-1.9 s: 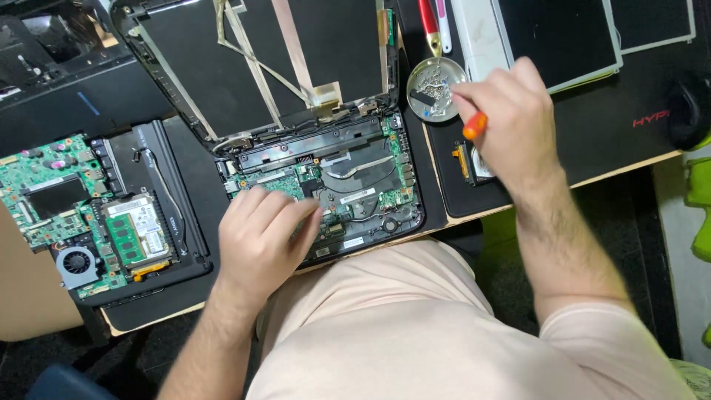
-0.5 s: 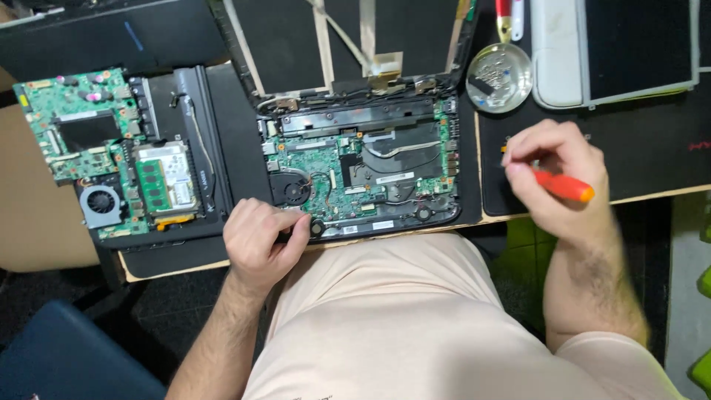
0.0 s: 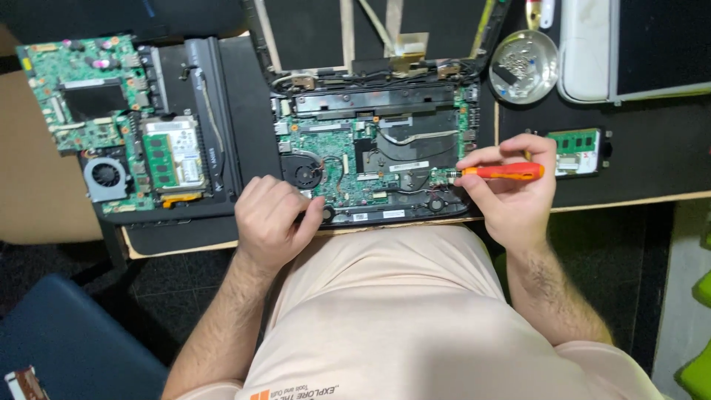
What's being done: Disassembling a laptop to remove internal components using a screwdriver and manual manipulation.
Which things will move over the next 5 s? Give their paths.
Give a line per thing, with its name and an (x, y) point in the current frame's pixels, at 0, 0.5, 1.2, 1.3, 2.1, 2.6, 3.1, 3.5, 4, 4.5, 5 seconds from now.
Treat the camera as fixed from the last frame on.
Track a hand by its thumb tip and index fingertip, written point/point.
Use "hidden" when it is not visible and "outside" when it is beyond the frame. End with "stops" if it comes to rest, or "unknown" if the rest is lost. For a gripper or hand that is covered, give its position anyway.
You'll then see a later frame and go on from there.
red and orange screwdriver: (494, 172) (451, 207) (432, 220) (431, 219) (431, 216) (427, 219) (430, 217) (432, 216) (434, 212) (408, 196) (404, 202)
left hand: (323, 197)/(310, 209) (326, 193)/(320, 198) (364, 184)/(360, 188) (366, 183)/(360, 187) (373, 181)/(362, 189) (370, 185)/(362, 186) (371, 183)/(363, 185) (371, 179)/(359, 188) (365, 184)/(363, 185) stops
right hand: (461, 176)/(505, 147) (413, 200)/(431, 198) (402, 211)/(412, 213) (402, 210)/(412, 212) (402, 206)/(412, 207) (398, 208)/(406, 210) (402, 209)/(412, 209) (403, 208)/(413, 209) (402, 204)/(417, 206) (380, 194)/(398, 189) (377, 199)/(394, 193)

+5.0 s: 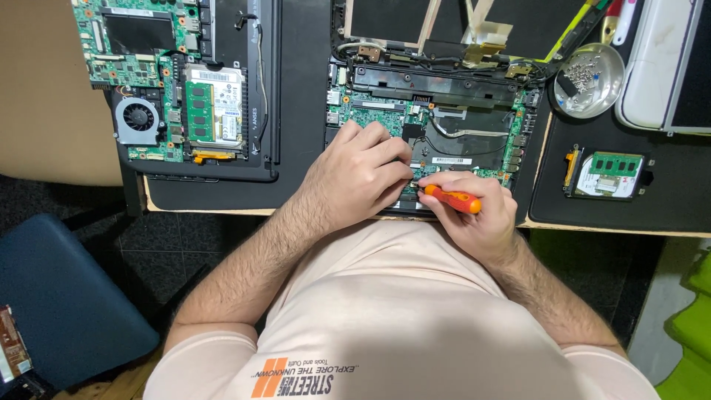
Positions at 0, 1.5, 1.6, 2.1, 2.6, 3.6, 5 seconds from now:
red and orange screwdriver: (449, 198) (553, 199) (552, 199) (549, 204) (537, 207) (528, 212) (527, 220)
left hand: (407, 175)/(401, 176) (421, 151)/(421, 151) (420, 145)/(422, 146) (443, 155)/(441, 156) (477, 173)/(476, 166) (490, 168)/(470, 170) (500, 168)/(483, 170)
right hand: (420, 190)/(441, 187) (526, 187)/(552, 188) (524, 187)/(549, 188) (525, 192)/(550, 193) (508, 191)/(547, 202) (500, 199)/(532, 211) (491, 195)/(502, 201)

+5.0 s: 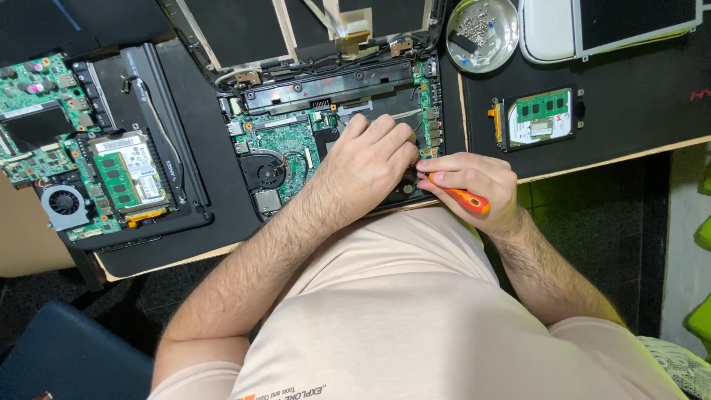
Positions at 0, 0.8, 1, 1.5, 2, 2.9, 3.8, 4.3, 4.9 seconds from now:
red and orange screwdriver: (457, 192) (474, 182) (476, 179) (473, 180) (470, 184) (465, 194) (478, 193) (477, 190) (477, 175)
left hand: (415, 149)/(403, 154) (416, 156)/(407, 160) (411, 163)/(404, 161) (415, 152)/(412, 155) (429, 151)/(417, 157) (427, 148)/(416, 154) (415, 158)/(412, 158) (405, 164)/(414, 166) (389, 182)/(390, 173)
right hand: (417, 177)/(427, 181) (431, 174)/(452, 174) (431, 173)/(452, 172) (434, 170)/(455, 173) (431, 173)/(451, 176) (427, 181)/(442, 182) (440, 179)/(462, 184) (437, 176)/(459, 182) (437, 173)/(473, 162)

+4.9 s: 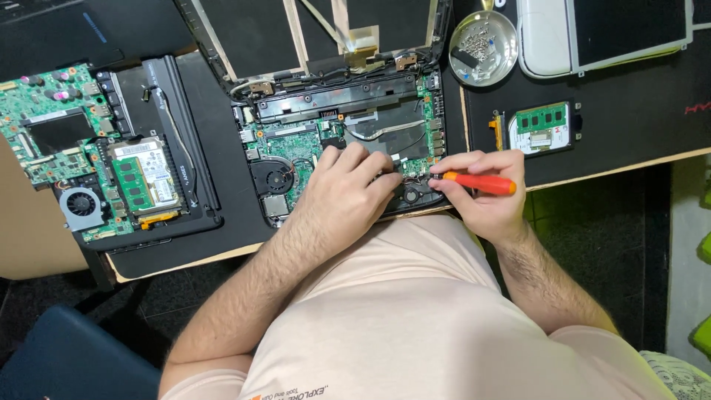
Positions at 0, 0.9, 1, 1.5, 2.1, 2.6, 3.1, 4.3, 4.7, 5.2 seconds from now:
red and orange screwdriver: (475, 181) (468, 176) (465, 173) (366, 207) (360, 213) (361, 213) (374, 213) (268, 121) (258, 132) (262, 129)
left hand: (391, 189)/(392, 180) (288, 220)/(269, 237) (290, 219)/(271, 232) (302, 211)/(298, 210) (311, 197)/(304, 197) (319, 196)/(306, 195) (310, 197)/(298, 198) (265, 153)/(243, 132) stops
right hand: (437, 180)/(472, 169) (439, 176)/(465, 159) (438, 172)/(466, 153) (336, 212)/(349, 207) (331, 211)/(345, 209) (333, 211)/(345, 210) (340, 214)/(358, 211) (251, 127)/(244, 118) (244, 134)/(235, 124) (246, 130)/(240, 123)

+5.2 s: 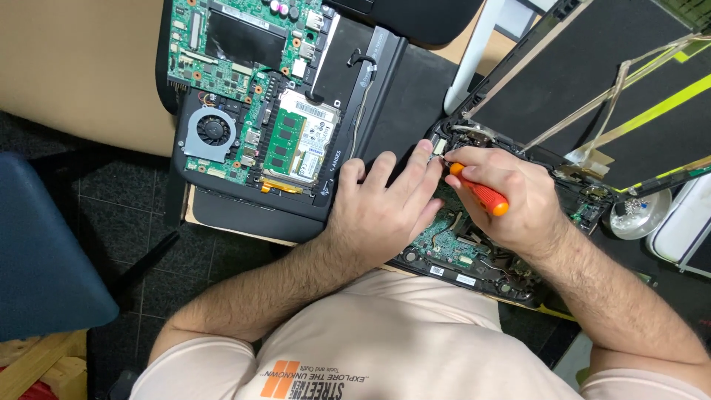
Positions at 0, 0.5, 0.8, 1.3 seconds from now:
red and orange screwdriver: (478, 188) (499, 172) (495, 162) (492, 161)
right hand: (450, 171)/(462, 170) (464, 160)/(488, 155) (464, 151)/(490, 146) (460, 149)/(481, 142)

